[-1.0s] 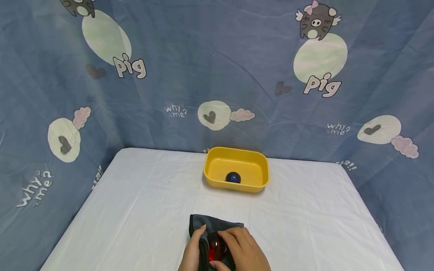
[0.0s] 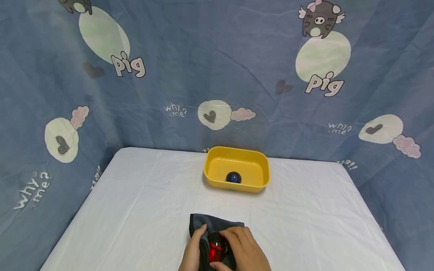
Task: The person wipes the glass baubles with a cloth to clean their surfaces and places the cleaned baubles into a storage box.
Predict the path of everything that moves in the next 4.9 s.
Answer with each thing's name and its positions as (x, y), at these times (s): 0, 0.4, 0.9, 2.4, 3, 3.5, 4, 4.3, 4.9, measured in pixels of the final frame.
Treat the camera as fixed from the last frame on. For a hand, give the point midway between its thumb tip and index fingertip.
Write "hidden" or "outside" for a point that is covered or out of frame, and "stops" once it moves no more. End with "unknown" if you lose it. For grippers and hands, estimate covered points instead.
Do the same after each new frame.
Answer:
left hand: (200, 228) (212, 232) (209, 228) (207, 230) (210, 229) (212, 229) (212, 229) (211, 228) (204, 228)

